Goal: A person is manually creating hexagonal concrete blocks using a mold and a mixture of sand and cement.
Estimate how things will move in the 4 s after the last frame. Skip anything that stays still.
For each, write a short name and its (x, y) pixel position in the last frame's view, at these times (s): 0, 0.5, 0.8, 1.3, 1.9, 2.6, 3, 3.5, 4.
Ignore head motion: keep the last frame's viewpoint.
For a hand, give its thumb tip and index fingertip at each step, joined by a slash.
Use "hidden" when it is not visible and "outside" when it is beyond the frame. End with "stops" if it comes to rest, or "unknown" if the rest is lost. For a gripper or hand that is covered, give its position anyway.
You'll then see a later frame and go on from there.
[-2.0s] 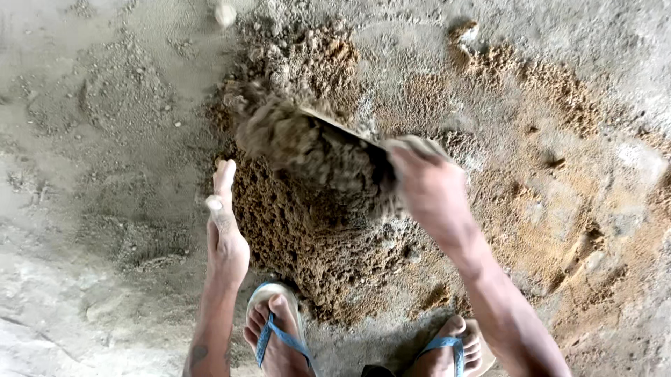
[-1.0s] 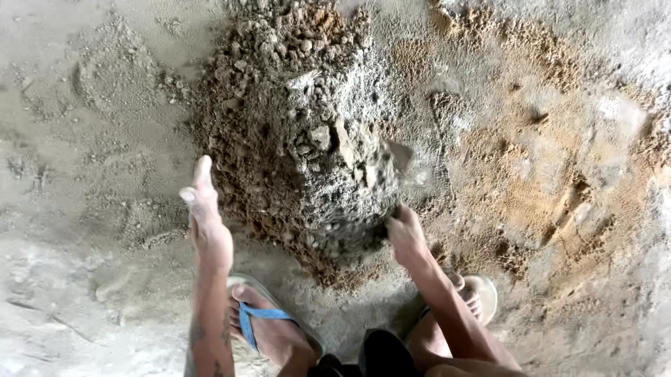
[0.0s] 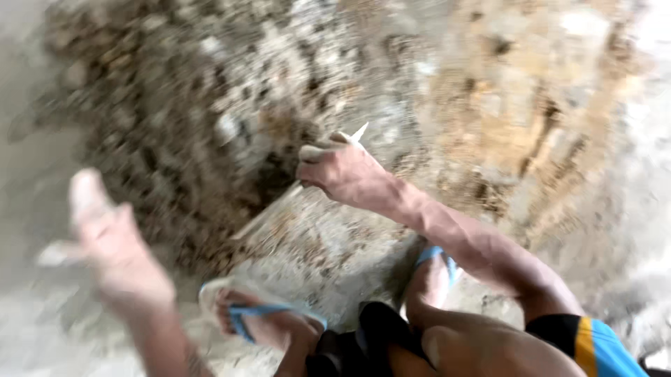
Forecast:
flat rectangular metal trowel: (296, 188) (549, 246) (510, 178) (350, 123) (550, 145) (439, 101) (300, 68) (236, 137) (267, 167)
left hand: (70, 240)/(84, 179) (145, 160)/(141, 143) (226, 158)/(214, 97) (165, 183)/(166, 97) (282, 146)/(269, 101) (148, 232)/(170, 149) (54, 287)/(110, 185) outside/(36, 234) outside/(68, 199)
right hand: (315, 174)/(313, 173) (554, 246)/(551, 243) (509, 184)/(505, 179) (399, 118)/(399, 130) (553, 159)/(550, 153) (444, 115)/(440, 104) (317, 92)/(313, 91) (268, 127)/(250, 124) (283, 142)/(287, 149)

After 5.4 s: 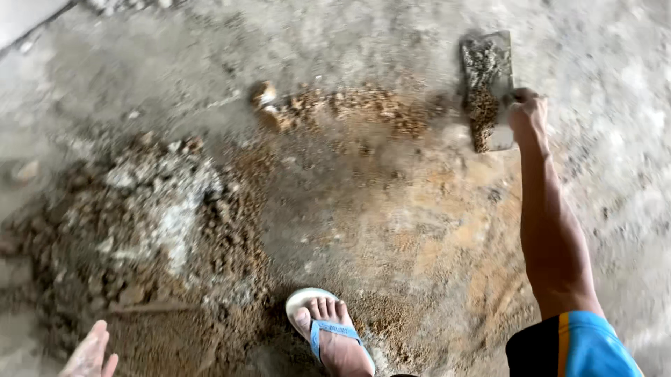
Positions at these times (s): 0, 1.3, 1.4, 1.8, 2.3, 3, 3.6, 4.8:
flat rectangular metal trowel: (489, 92) (96, 245) (138, 276) (201, 218) (236, 231) (240, 248) (243, 262) outside
left hand: (87, 344)/(103, 334) outside outside outside outside outside outside outside
right hand: (513, 99)/(505, 94) (113, 211)/(85, 231) (162, 268)/(148, 270) (230, 229)/(225, 232) (260, 257)/(260, 253) (197, 284)/(181, 266) (245, 264)/(242, 243) (313, 356)/(322, 339)

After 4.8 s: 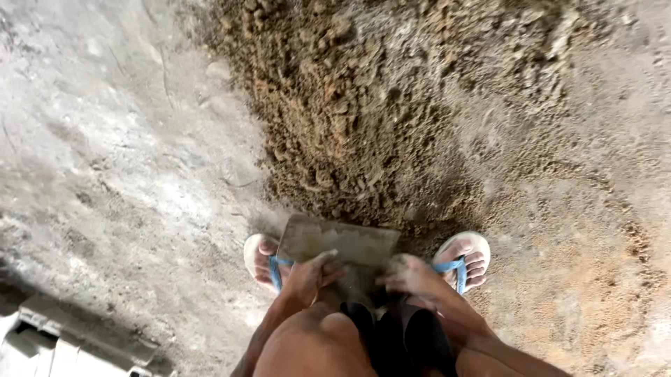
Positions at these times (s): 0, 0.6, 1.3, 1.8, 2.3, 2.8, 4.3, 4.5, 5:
flat rectangular metal trowel: (339, 244) (361, 155) (230, 82) (277, 73) (409, 59) (364, 99) (575, 116) (637, 182) (446, 118)
left hand: (333, 248)/(326, 245) (295, 146)/(296, 147) (216, 68)/(225, 66) (278, 70)/(274, 74) (378, 101)/(381, 94) (356, 130)/(351, 123) (574, 131)/(608, 109) (547, 126)/(590, 74) (430, 111)/(434, 83)
right hand: (392, 262)/(391, 260) (421, 135)/(416, 138) (445, 171)/(429, 175) (506, 111)/(497, 118) (515, 130)/(502, 131) (545, 188)/(532, 190) (601, 163)/(588, 163) (631, 198)/(628, 189) (460, 116)/(462, 112)

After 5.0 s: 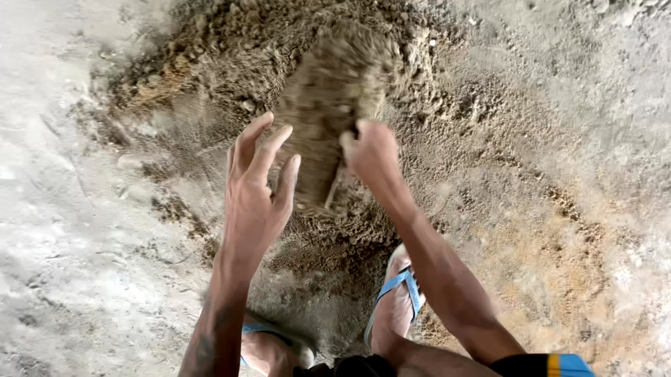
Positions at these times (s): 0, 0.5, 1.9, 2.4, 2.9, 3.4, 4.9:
flat rectangular metal trowel: (346, 147) (420, 228) (358, 214) (330, 142) (526, 136) (374, 38) (275, 107)
left hand: (293, 157)/(291, 132) (242, 168)/(246, 146) (148, 203)/(172, 179) (195, 180)/(220, 162) (167, 158)/(195, 148) (215, 156)/(224, 144) (169, 168)/(188, 155)
right hand: (355, 142)/(359, 137) (418, 225)/(423, 220) (364, 208)/(362, 212) (345, 145)/(347, 148) (530, 143)/(533, 138) (383, 53)/(381, 66) (291, 86)/(293, 92)

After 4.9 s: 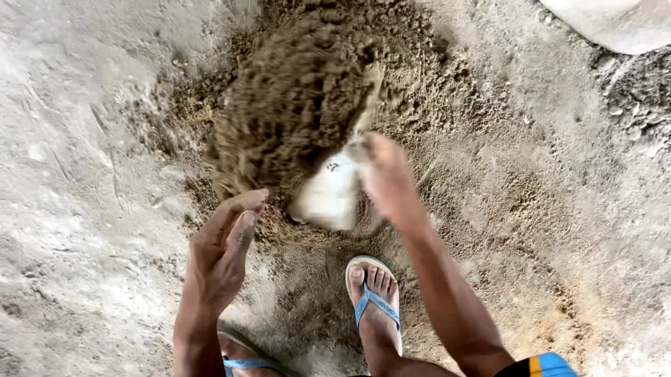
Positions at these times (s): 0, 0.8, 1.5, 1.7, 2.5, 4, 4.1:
flat rectangular metal trowel: (341, 162) (386, 76) (305, 132) (270, 189) (258, 122) (235, 132) (227, 113)
left hand: (248, 220)/(262, 205) (235, 218)/(250, 200) (228, 228)/(216, 200) (265, 219)/(251, 201) (262, 150)/(264, 137) (227, 140)/(221, 140) (231, 131)/(228, 134)
right hand: (364, 149)/(360, 153) (402, 100)/(403, 93) (318, 140)/(314, 143) (269, 199)/(266, 197) (367, 200)/(370, 201) (377, 212)/(367, 210) (377, 208)/(367, 205)

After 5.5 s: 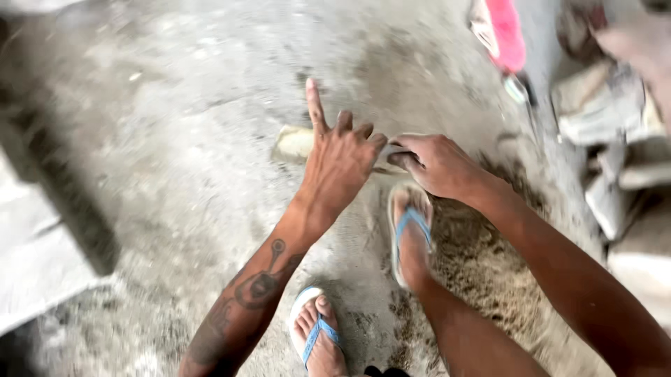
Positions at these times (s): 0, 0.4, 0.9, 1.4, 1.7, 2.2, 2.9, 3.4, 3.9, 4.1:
flat rectangular metal trowel: (341, 152) (147, 64) (147, 22) outside outside outside outside outside outside outside
left hand: (365, 145)/(376, 146) (160, 134)/(109, 76) (99, 64)/(68, 36) outside outside outside outside outside outside outside
right hand: (402, 158)/(391, 138) (200, 81)/(205, 76) (165, 34)/(159, 22) outside outside outside outside outside outside outside

